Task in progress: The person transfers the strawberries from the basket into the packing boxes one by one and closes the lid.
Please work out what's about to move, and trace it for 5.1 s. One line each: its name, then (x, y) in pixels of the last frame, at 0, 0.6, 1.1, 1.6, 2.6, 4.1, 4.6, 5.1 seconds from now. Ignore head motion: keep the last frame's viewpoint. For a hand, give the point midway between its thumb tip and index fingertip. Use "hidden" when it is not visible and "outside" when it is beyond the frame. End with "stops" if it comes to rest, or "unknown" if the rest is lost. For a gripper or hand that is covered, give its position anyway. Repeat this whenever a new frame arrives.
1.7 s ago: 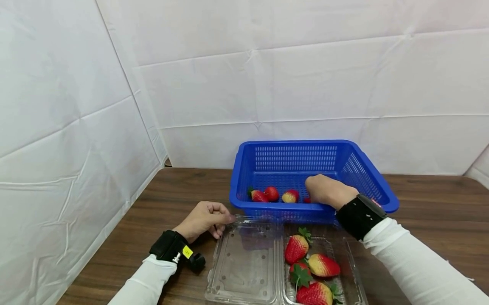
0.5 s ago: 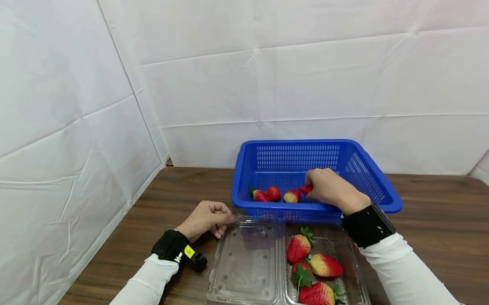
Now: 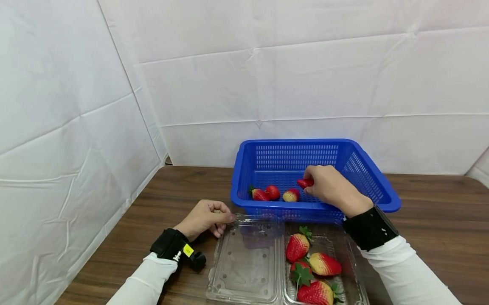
red strawberry: (306, 183) (309, 181) (315, 180) (328, 184) (326, 196) (314, 239) (314, 241) (314, 243)
right hand: (304, 187) (306, 184) (312, 184) (323, 187) (319, 201) (316, 242) stops

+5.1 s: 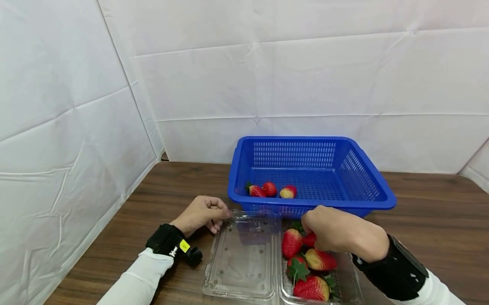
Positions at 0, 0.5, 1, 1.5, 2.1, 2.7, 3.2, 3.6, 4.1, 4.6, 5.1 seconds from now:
right hand: (314, 239) (312, 239) (309, 240) (306, 240) (309, 237) (309, 230) (312, 210) (306, 197) (303, 190) (299, 189) (294, 190)

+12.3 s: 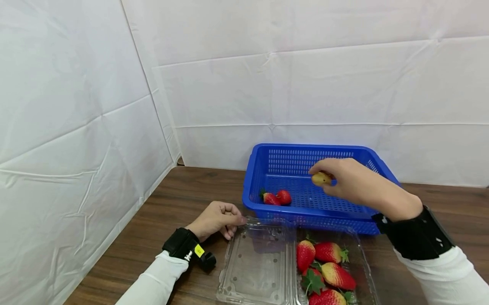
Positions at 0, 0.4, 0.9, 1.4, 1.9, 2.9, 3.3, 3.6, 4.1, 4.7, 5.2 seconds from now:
yellow-tipped strawberry: (322, 179) (326, 180) (330, 183) (330, 188) (329, 194) (339, 209) (338, 214) (336, 217) (330, 226) (322, 239) (320, 246)
right hand: (315, 182) (319, 183) (322, 185) (322, 191) (322, 197) (330, 212) (328, 217) (326, 223) (320, 230) (316, 243) (316, 250)

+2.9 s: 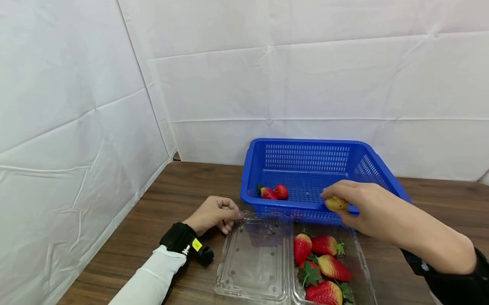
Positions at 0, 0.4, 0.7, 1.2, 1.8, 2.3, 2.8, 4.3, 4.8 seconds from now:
yellow-tipped strawberry: (336, 203) (335, 208) (333, 212) (327, 220) (320, 233) (317, 240) (316, 243) (314, 250) (314, 253)
right hand: (327, 206) (326, 211) (324, 217) (317, 224) (313, 236) (313, 244) (310, 245) (311, 252) (310, 254)

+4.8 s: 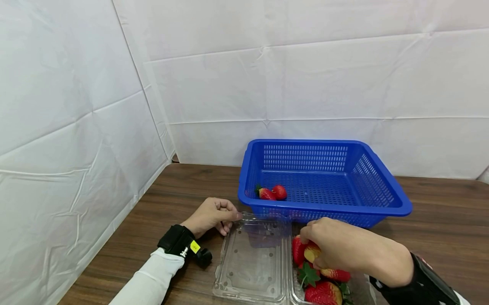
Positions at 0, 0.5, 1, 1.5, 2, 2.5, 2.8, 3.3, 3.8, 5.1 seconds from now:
right hand: (309, 254) (309, 252) (307, 250) (300, 243) (288, 227) (288, 206) (290, 198) (292, 193) (291, 195) (290, 199)

